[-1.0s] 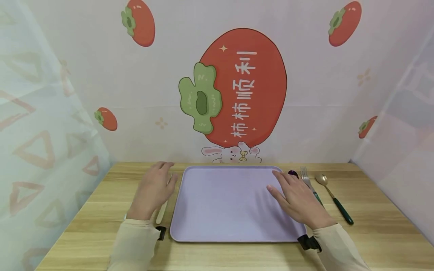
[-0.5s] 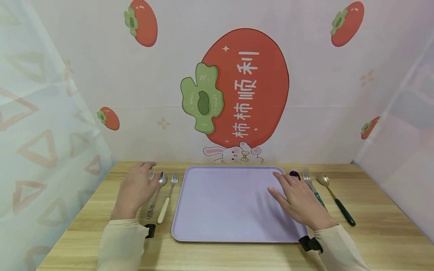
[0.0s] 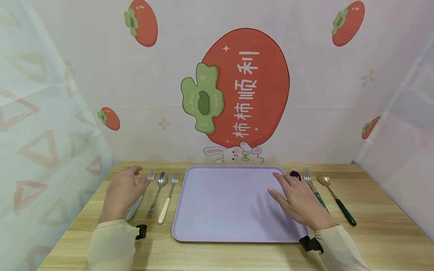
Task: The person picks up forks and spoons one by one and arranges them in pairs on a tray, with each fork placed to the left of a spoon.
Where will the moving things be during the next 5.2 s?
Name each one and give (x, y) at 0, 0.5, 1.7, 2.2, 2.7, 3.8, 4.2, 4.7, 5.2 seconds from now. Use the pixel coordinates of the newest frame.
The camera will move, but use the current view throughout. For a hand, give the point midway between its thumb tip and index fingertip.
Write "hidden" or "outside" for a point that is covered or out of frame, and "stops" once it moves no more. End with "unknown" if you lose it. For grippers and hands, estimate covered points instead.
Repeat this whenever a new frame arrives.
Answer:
fork with light blue handle: (141, 195) (141, 195) (141, 195) (142, 195) (142, 195) (136, 186) (138, 184) (159, 182) (176, 181)
left hand: (140, 174) (135, 182) (134, 201) (135, 202) (133, 205) (126, 198) (129, 196) (151, 194) (169, 193)

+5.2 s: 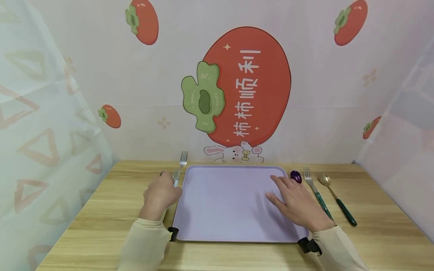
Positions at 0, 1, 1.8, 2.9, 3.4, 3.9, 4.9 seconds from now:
fork with light blue handle: (176, 180) (194, 188) (192, 195) stops
left hand: (169, 192) (189, 198) (189, 202) (187, 204) (187, 202) (187, 197) (169, 188)

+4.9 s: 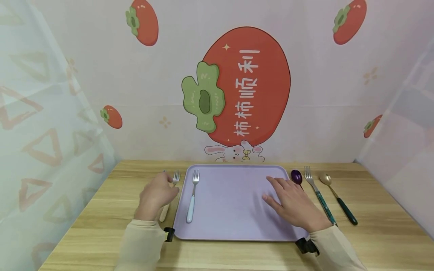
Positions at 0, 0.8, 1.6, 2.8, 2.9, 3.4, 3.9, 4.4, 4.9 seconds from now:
left hand: (169, 187) (144, 187) (145, 195) (146, 203) stops

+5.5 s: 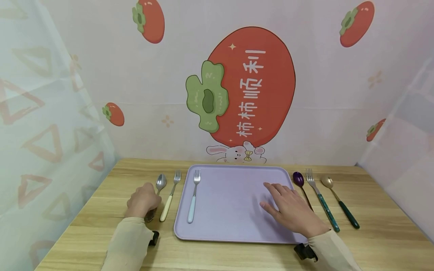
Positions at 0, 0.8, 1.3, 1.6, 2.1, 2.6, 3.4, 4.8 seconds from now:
ornate silver spoon: (156, 196) (155, 196) (149, 189) (147, 186) (156, 187) (182, 187) (204, 188) (208, 197)
left hand: (149, 202) (148, 200) (143, 195) (139, 193) (148, 194) (177, 192) (200, 191) (204, 200)

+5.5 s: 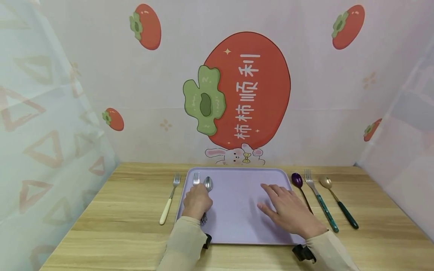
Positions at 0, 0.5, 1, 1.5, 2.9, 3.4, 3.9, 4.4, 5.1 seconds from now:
left hand: (202, 201) (202, 201) (202, 201) (203, 196) (177, 188) (159, 188) (159, 189) (162, 196) (162, 201)

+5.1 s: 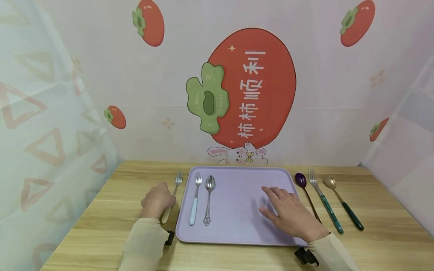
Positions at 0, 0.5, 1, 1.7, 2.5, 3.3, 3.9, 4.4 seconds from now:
fork with cream handle: (173, 198) (172, 198) (172, 198) (167, 189) (184, 189) (214, 190) (222, 190) (222, 195)
left hand: (164, 201) (164, 202) (164, 202) (161, 197) (178, 197) (210, 196) (218, 197) (220, 201)

